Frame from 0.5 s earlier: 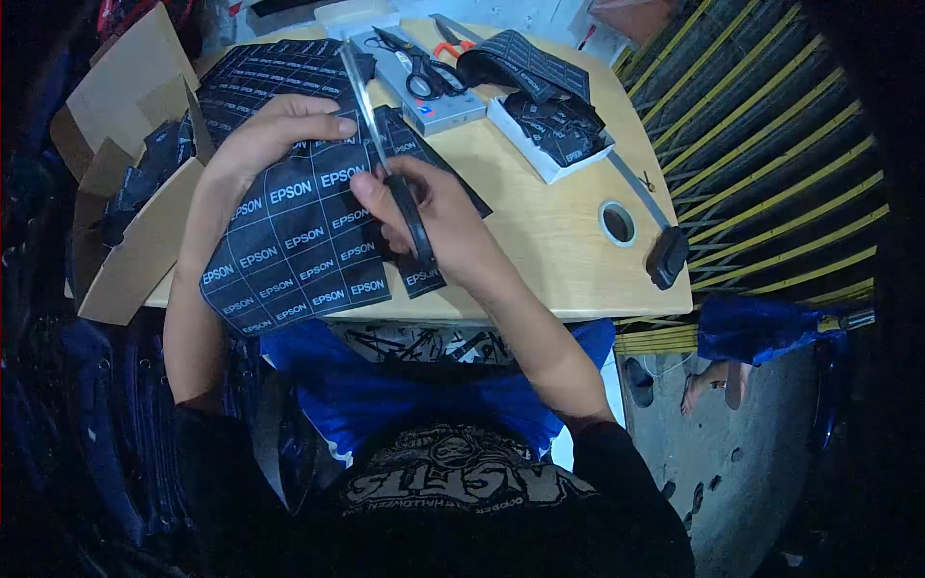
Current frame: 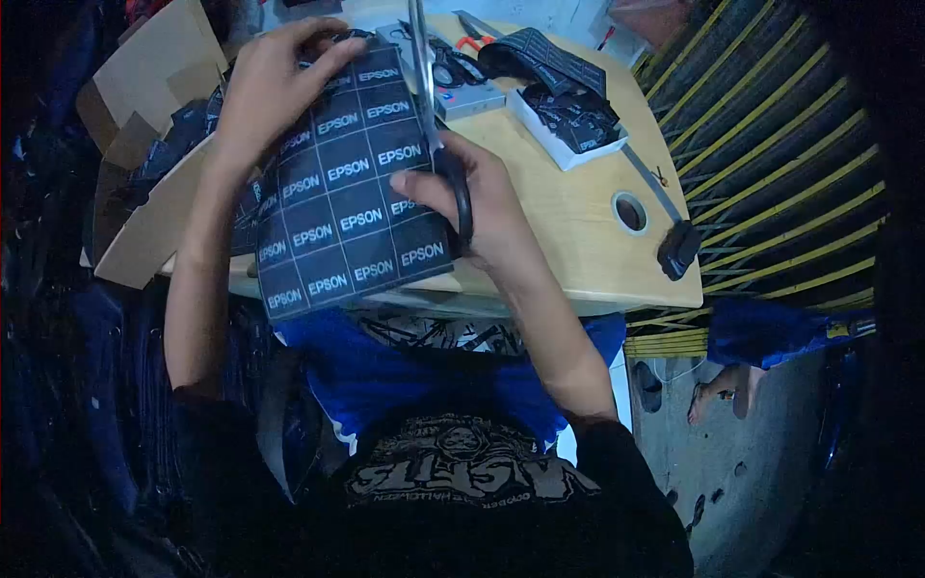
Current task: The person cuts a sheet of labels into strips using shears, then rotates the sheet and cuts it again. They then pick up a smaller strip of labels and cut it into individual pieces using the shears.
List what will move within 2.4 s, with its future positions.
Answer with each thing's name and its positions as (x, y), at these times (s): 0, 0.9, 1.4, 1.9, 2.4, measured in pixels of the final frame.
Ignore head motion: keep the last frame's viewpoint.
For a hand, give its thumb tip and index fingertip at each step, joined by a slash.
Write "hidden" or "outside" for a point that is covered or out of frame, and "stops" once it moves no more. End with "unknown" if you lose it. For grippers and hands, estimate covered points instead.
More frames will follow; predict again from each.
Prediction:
black EPSON label sheet: (351, 181) (366, 225) (373, 238) (381, 246) (379, 246)
large black-handled shears: (435, 137) (532, 273) (475, 370) (466, 366) (467, 362)
left hand: (357, 46)/(347, 38) (414, 275)/(421, 273) (417, 286)/(420, 285) (426, 307)/(431, 307) (412, 293)/(424, 302)
right hand: (398, 183)/(401, 151) (504, 329)/(503, 287) (463, 431)/(469, 398) (450, 426)/(459, 386) (447, 416)/(457, 380)

